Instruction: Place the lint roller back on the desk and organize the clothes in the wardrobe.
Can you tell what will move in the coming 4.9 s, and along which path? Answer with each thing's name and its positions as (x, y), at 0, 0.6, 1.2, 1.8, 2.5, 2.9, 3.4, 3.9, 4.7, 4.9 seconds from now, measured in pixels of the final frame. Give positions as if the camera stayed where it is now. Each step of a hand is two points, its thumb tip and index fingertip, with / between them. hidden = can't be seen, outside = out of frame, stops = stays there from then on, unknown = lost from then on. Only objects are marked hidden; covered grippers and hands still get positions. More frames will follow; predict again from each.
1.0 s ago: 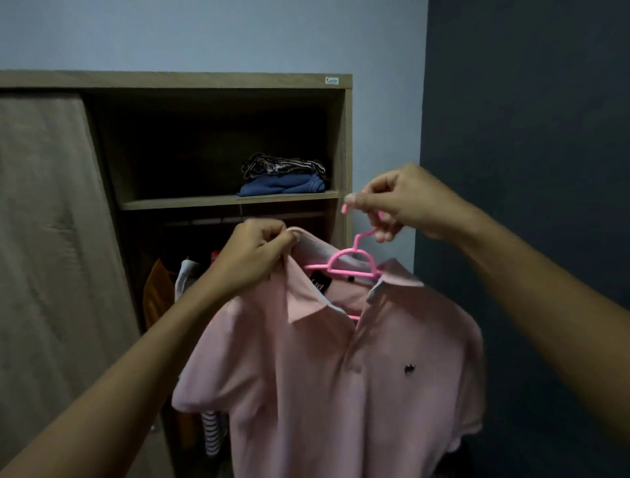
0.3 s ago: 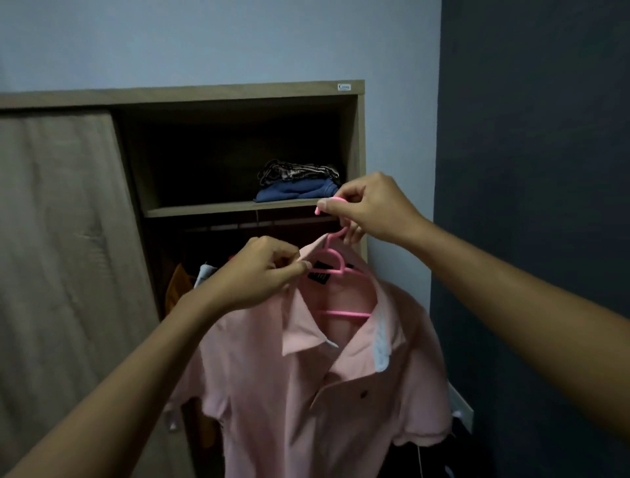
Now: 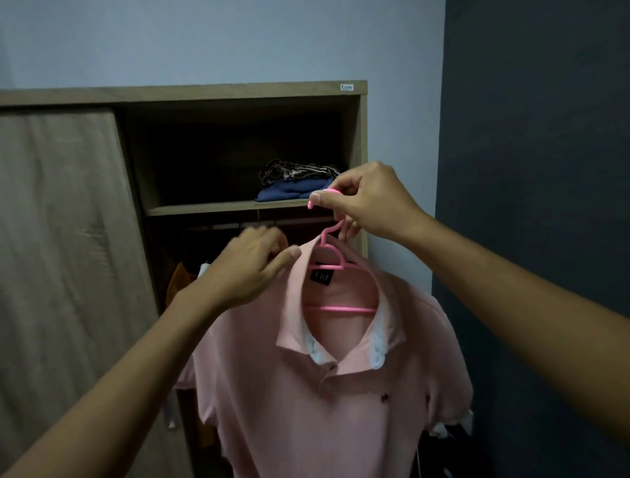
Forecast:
pink polo shirt on a pink hanger: (330, 379) (336, 371) (345, 387) (347, 397) (344, 385) (330, 376) (366, 364) (322, 337) (311, 307) (317, 306)
left hand: (297, 247)/(281, 259) (279, 250)/(268, 271) (297, 255)/(297, 272) (303, 261)/(289, 268) (307, 261)/(297, 290) (282, 257)/(263, 290) (278, 268)/(269, 282) (266, 261)/(257, 267) (270, 257)/(259, 262) (273, 260)/(264, 263)
right hand: (313, 193)/(320, 201) (341, 249)/(345, 230) (327, 190)/(326, 203) (327, 203)/(327, 216) (333, 206)/(331, 215) (354, 262)/(370, 281) (339, 264)/(356, 274) (319, 253)/(318, 265) (316, 242)/(317, 250) (319, 246)/(319, 253)

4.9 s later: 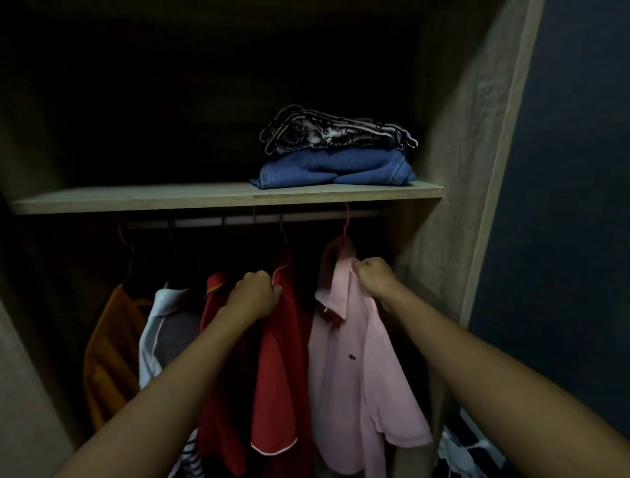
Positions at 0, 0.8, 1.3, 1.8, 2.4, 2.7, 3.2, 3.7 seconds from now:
wooden sliding wardrobe door: (22, 409) (22, 409) outside outside (54, 379) (175, 366) (273, 356) (294, 355)
left hand: (280, 286)/(265, 288) (179, 306)/(159, 275) outside outside (112, 392)/(74, 357) (232, 379)/(206, 343) (345, 363)/(324, 331) (375, 359)/(357, 328)
right hand: (357, 263)/(360, 277) (239, 336)/(244, 343) outside outside outside outside (384, 472)/outside (409, 473)/outside

